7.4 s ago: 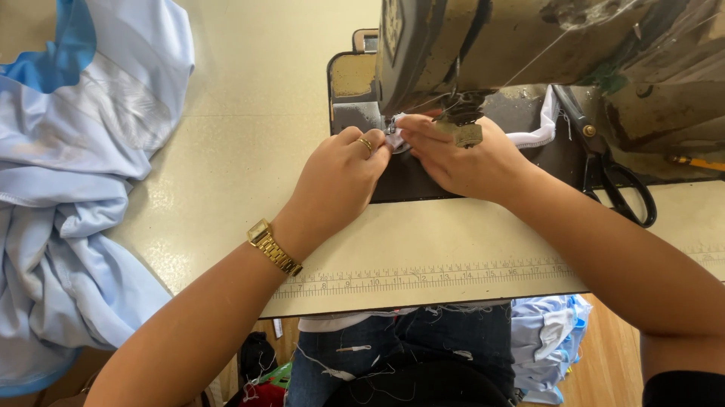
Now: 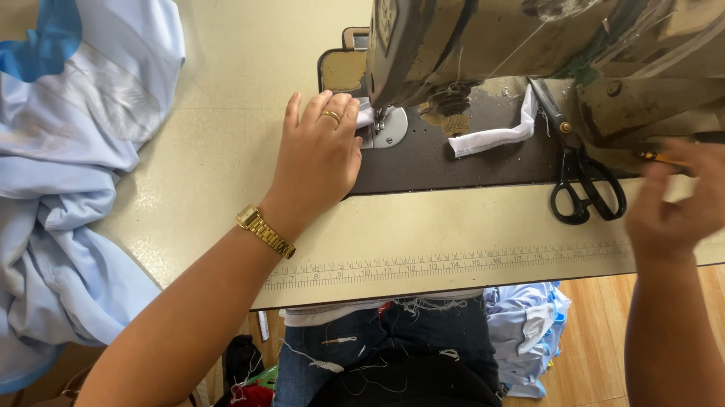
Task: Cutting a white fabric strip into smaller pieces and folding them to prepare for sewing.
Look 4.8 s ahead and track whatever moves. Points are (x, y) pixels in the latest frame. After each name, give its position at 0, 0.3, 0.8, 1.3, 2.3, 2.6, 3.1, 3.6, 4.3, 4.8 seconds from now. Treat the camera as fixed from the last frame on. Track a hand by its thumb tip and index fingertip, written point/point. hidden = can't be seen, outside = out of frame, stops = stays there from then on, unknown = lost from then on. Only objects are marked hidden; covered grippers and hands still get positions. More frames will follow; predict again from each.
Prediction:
short folded white fabric strip: (361, 114) (352, 116) (349, 122) stops
long white fabric strip with stitched edge: (510, 135) (499, 136) (423, 301) (400, 272) (432, 279) (429, 282) (442, 271) (405, 250) (419, 245) (411, 240)
left hand: (357, 140)/(358, 105) (346, 137)/(340, 97) (409, 240)/(427, 284) (384, 226)/(391, 222) (430, 274)/(432, 269) (423, 278)/(432, 272) (439, 367)/(423, 358) (418, 281)/(435, 272) (401, 260)/(415, 255) (422, 264)/(432, 268)
right hand: (647, 154)/(648, 141) (511, 139)/(507, 123) (430, 307)/(435, 308) (427, 336)/(411, 319) (439, 278)/(452, 246) (437, 265)/(440, 246) (460, 294)/(463, 287) (435, 328)/(445, 277) (455, 265)/(466, 259) (436, 279)/(439, 277)

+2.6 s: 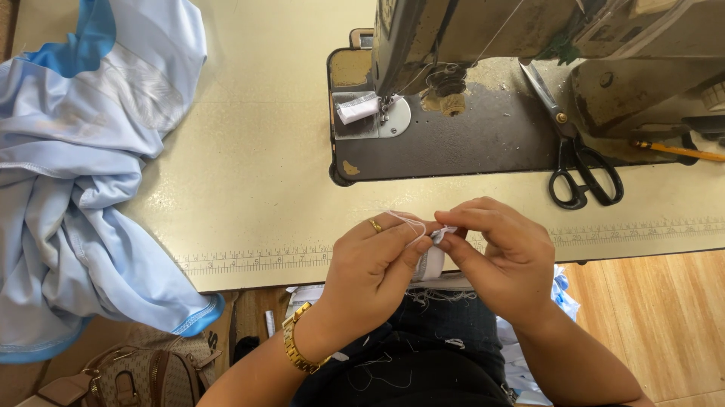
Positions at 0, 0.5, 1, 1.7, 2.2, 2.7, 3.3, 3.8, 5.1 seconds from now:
long white fabric strip with stitched edge: (433, 249) (444, 239) (410, 221) (423, 218) (415, 212) (412, 218) (408, 234) (394, 225) (381, 140)
left hand: (426, 241)/(435, 237) (442, 326)/(428, 325) (422, 246)/(438, 241) (406, 231)/(419, 229) (426, 234)/(436, 240) (424, 241)/(426, 232) (396, 228)/(393, 219) (419, 240)/(413, 233) (357, 135)/(354, 143)
right hand: (439, 235)/(442, 215) (461, 258)/(464, 251) (438, 289)/(447, 244) (457, 233)/(467, 227) (439, 242)/(441, 243) (439, 257)/(449, 230) (430, 249)/(445, 252) (441, 253)/(432, 236) (406, 125)/(410, 130)

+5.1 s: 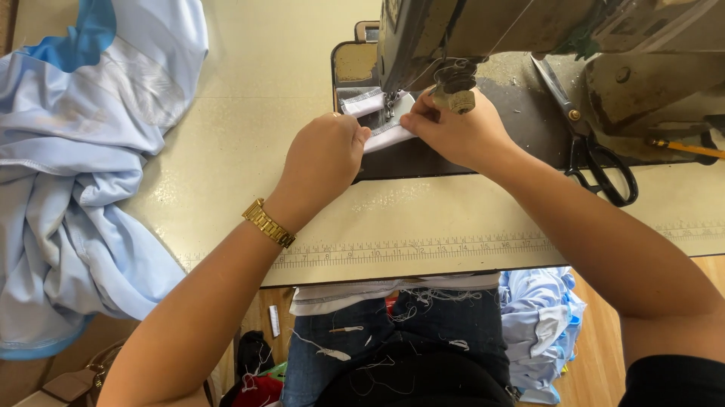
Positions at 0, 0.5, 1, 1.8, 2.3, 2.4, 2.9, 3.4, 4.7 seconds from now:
long white fabric strip with stitched edge: (386, 137) (386, 135) (385, 136) (392, 135) (403, 132) (402, 130) (401, 129) (399, 130) (398, 114)
left hand: (362, 132)/(359, 140) (363, 138)/(357, 140) (361, 138)/(353, 147) (373, 137)/(369, 134) (393, 146)/(391, 144) (394, 145)/(392, 142) (394, 147)/(390, 143) (393, 144)/(389, 146) (371, 141)/(384, 128)
right hand: (412, 121)/(416, 127) (408, 126)/(413, 117) (415, 129)/(407, 134) (421, 129)/(413, 132) (425, 132)/(412, 122) (422, 133)/(413, 123) (436, 130)/(418, 128) (433, 137)/(414, 132) (437, 138)/(421, 123)

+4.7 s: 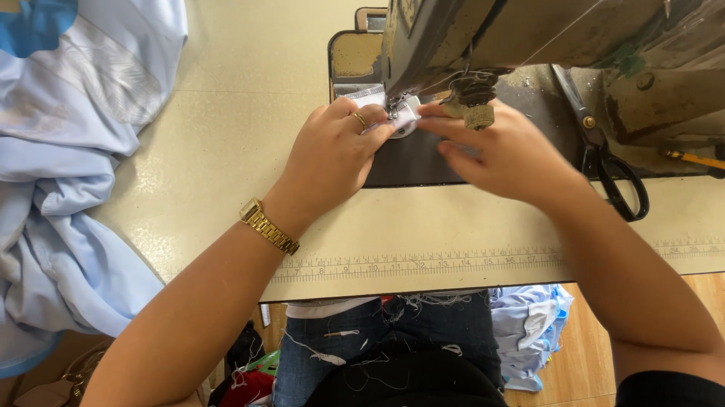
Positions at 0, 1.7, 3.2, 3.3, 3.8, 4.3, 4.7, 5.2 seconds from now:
long white fabric strip with stitched edge: (402, 116) (400, 122) (412, 172) (406, 177) (401, 184) (404, 180) (407, 180) (394, 163)
left hand: (372, 145)/(386, 131) (381, 145)/(384, 141) (404, 171)/(411, 150) (405, 177)/(405, 155) (394, 171)/(402, 159) (405, 193)/(406, 154) (405, 198)/(406, 152) (385, 176)/(390, 138)
right hand: (445, 146)/(428, 129) (661, 158)/(665, 142) (428, 149)/(429, 141) (427, 157)/(425, 152) (423, 166)/(422, 173) (431, 176)/(416, 184) (431, 164)/(422, 165) (437, 160)/(416, 151)

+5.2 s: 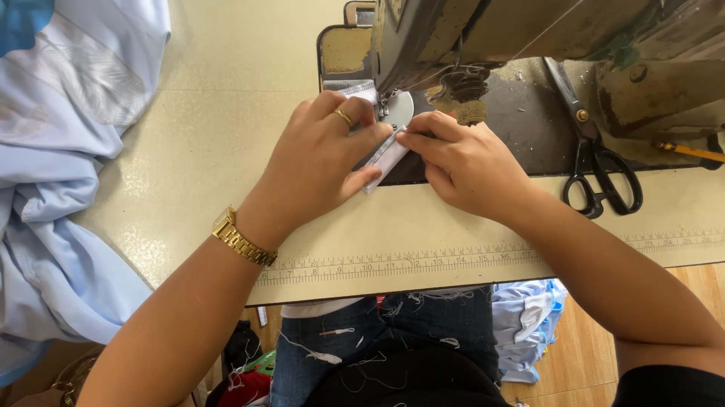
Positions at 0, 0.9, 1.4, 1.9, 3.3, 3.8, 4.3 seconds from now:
long white fabric strip with stitched edge: (386, 158) (389, 136) (389, 133) (389, 119) (395, 112) stops
left hand: (377, 171)/(382, 133) (379, 151)/(367, 154) (379, 143)/(375, 150) (370, 136)/(377, 134) (365, 138)/(382, 118) (367, 134)/(382, 118) (368, 132)/(381, 120)
right hand: (430, 154)/(409, 145) (410, 142)/(409, 141) (409, 146)/(403, 137) (408, 149)/(402, 127) (518, 132)/(526, 125) unknown

